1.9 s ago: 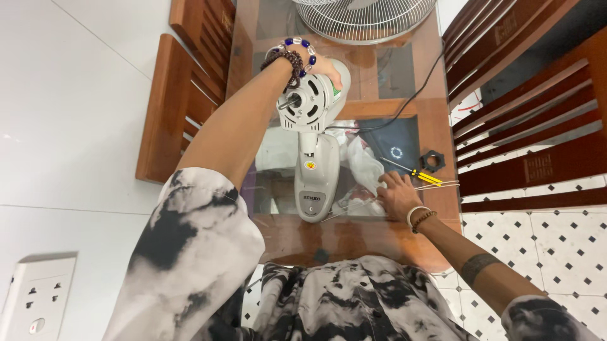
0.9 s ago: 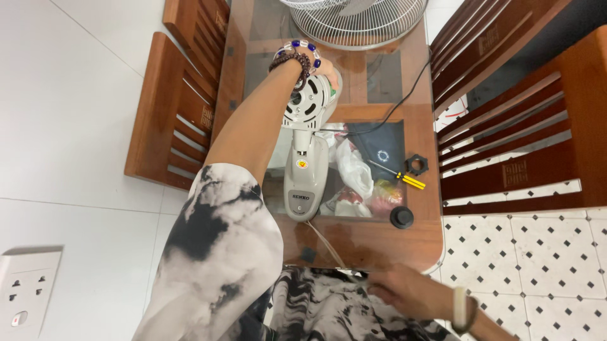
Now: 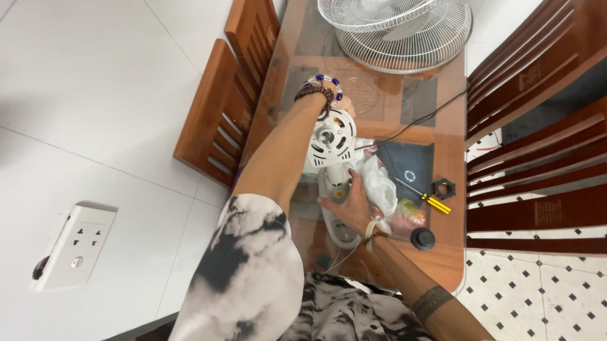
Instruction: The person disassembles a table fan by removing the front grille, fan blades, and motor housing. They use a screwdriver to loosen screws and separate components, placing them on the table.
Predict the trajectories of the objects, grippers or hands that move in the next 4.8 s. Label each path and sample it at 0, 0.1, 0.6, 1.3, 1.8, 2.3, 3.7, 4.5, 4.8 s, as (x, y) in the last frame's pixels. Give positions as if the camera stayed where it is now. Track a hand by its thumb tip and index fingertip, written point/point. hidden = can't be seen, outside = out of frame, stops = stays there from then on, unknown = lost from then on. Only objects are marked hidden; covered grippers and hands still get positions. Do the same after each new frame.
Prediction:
beige fan body with motor: (334, 163) (337, 173) (345, 179) (345, 184) (346, 195) (342, 198) (380, 193) (351, 197) (351, 199)
beige vented motor cover: (340, 109) (342, 119) (349, 124) (359, 132) (362, 129) (358, 129) (314, 189) (307, 205) (308, 205)
left hand: (355, 98)/(333, 93) (355, 103)/(333, 99) (347, 113)/(336, 121) (365, 124)/(349, 105) (376, 140)/(357, 105) (347, 153)/(335, 125) (297, 227)/(304, 143) (310, 230)/(298, 182) (311, 230)/(300, 182)
right hand: (322, 201)/(352, 173) (321, 193)/(346, 171) (330, 194)/(342, 176) (329, 191)/(337, 180) (329, 197)/(336, 186) (325, 206)/(333, 191) (351, 222)/(350, 198) (355, 206)/(347, 185) (353, 208)/(344, 184)

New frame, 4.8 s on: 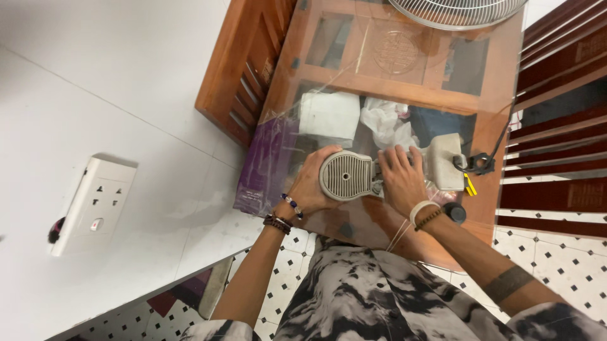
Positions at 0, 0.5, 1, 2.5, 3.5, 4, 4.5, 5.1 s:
beige fan body with motor: (391, 172) (399, 170) (399, 171) (430, 159) (427, 142) (428, 147) (429, 152) (427, 155)
beige vented motor cover: (345, 176) (349, 174) (352, 177) (339, 173) (336, 166) stops
yellow-handled screwdriver: (469, 184) (464, 186) (486, 211) (368, 166) (349, 163) hidden hidden (360, 150)
left hand: (345, 203)/(340, 150) (350, 202)/(344, 148) (349, 203)/(347, 150) (340, 202)/(338, 145) (332, 197)/(334, 140) stops
right hand: (387, 183)/(381, 156) (464, 193)/(473, 182) (491, 221)/(498, 224) (361, 165)/(374, 165) (357, 174)/(376, 172) (352, 177)/(364, 160) (372, 172)/(348, 159) (360, 178)/(347, 155)

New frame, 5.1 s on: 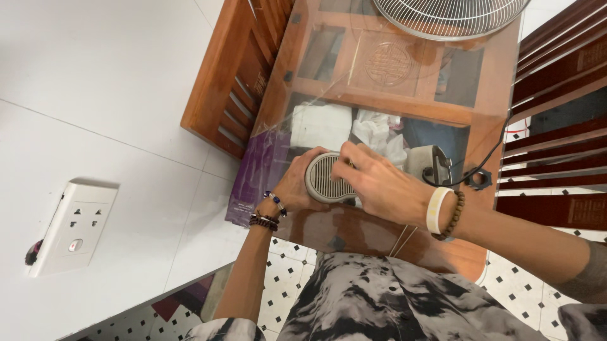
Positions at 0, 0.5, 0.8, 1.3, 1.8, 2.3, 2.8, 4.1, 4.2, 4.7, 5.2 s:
beige fan body with motor: (419, 164) (420, 164) (418, 170) (400, 175) (420, 163) (421, 166) (426, 160) (426, 157) (423, 158) (423, 155) (430, 153)
yellow-handled screwdriver: (346, 163) (358, 169) (345, 176) (343, 174) (341, 171) (344, 169) (347, 168) (338, 170) (345, 167) (342, 163) (340, 164)
left hand: (326, 211)/(327, 152) (327, 209)/(327, 153) (325, 211)/(328, 154) (328, 209)/(326, 151) (327, 212)/(319, 152) (330, 211)/(311, 157) (329, 209)/(312, 155) (328, 208)/(313, 153) stops
right hand: (348, 191)/(334, 167) (348, 190)/(344, 166) (344, 184)/(355, 176) (339, 187)/(340, 171) (341, 176)/(346, 167) (339, 193)/(337, 173) (342, 182)/(351, 154) (343, 170)/(358, 158) (342, 169)/(350, 159) (338, 172)/(350, 149) (346, 164)/(358, 153)

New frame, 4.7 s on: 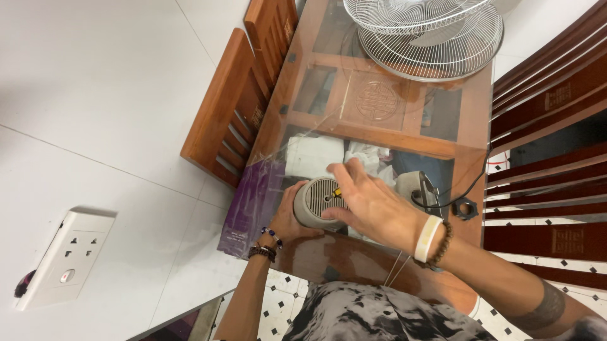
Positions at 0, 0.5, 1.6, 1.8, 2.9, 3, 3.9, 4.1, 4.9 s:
beige fan body with motor: (410, 186) (416, 184) (413, 181) (364, 199) (409, 195) (412, 194) (417, 216) (388, 207) (364, 197)
beige vented motor cover: (319, 203) (323, 203) (323, 201) (324, 198) (318, 202) (319, 202) (330, 190) (348, 176) (364, 125)
yellow-handled screwdriver: (336, 193) (334, 194) (337, 191) (353, 178) (346, 193) (347, 194) (375, 170) (399, 149) (391, 109)
right hand: (332, 201)/(342, 180) (339, 195)/(350, 184) (363, 201)/(349, 184) (386, 182)/(368, 165) (332, 231)/(328, 173) (332, 231)/(326, 174) (354, 214)/(351, 149) (376, 195)/(372, 140) (370, 140)/(384, 99)

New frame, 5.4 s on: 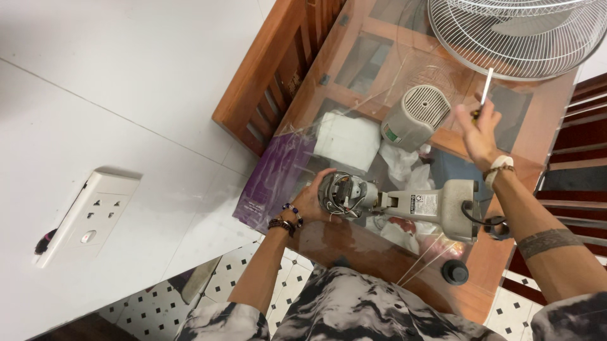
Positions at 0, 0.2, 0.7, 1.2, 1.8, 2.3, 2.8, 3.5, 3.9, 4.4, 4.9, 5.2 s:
beige fan body with motor: (396, 203) (395, 202) (393, 204) (393, 207) (394, 202) (393, 201) (416, 193) (454, 228) (446, 237) (438, 246) (465, 260) (448, 243)
yellow-handled screwdriver: (480, 107) (471, 144) (456, 162) (455, 173) stops
left hand: (339, 223)/(335, 169) (338, 223)/(335, 169) (339, 223)/(336, 170) (337, 225)/(333, 171) (338, 222)/(328, 171) (336, 221)/(328, 165) (363, 223)/(393, 157) (438, 250)/(519, 223) (452, 258)/(532, 244) (448, 284)/(531, 267) (447, 282)/(528, 264) (451, 283)/(532, 273)
right hand: (456, 115)/(478, 98) (468, 145)/(467, 139) (453, 169)/(461, 158) (482, 138)/(492, 127) (368, 216)/(378, 194) (379, 214)/(385, 206) (375, 202)/(377, 185) (403, 218)/(404, 201) (406, 229)/(406, 211) (408, 242)/(416, 222) (450, 286)/(505, 257) (469, 293)/(477, 256)

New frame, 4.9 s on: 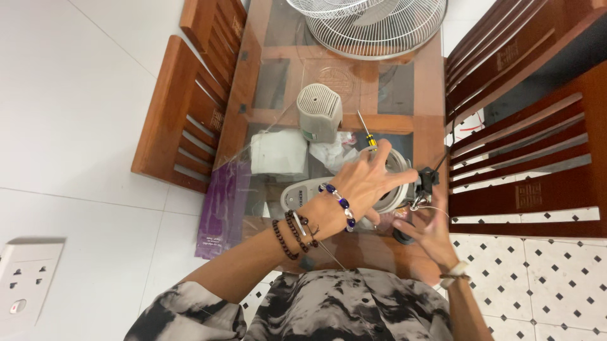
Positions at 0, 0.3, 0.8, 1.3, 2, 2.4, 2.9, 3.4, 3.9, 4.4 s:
beige fan body with motor: (375, 192) (362, 185) (362, 181) (353, 181) (350, 180) (343, 185) (339, 184) (338, 182) (340, 179) (336, 172)
left hand: (373, 218)/(415, 172) (380, 219)/(426, 180) (390, 217)/(422, 173) (334, 198)/(328, 173) (339, 198)/(335, 174) (334, 199)/(330, 178) (331, 197)/(325, 179) (330, 197)/(325, 175) (333, 194)/(325, 176) (370, 199)/(315, 136)
right hand: (393, 224)/(425, 181) (395, 219)/(383, 185) (390, 203)/(384, 138) (378, 202)/(377, 138) (369, 202)/(372, 140) (358, 205)/(358, 149) (345, 203)/(344, 145) (344, 203)/(348, 151) (365, 199)/(348, 140) (358, 191)/(337, 138)

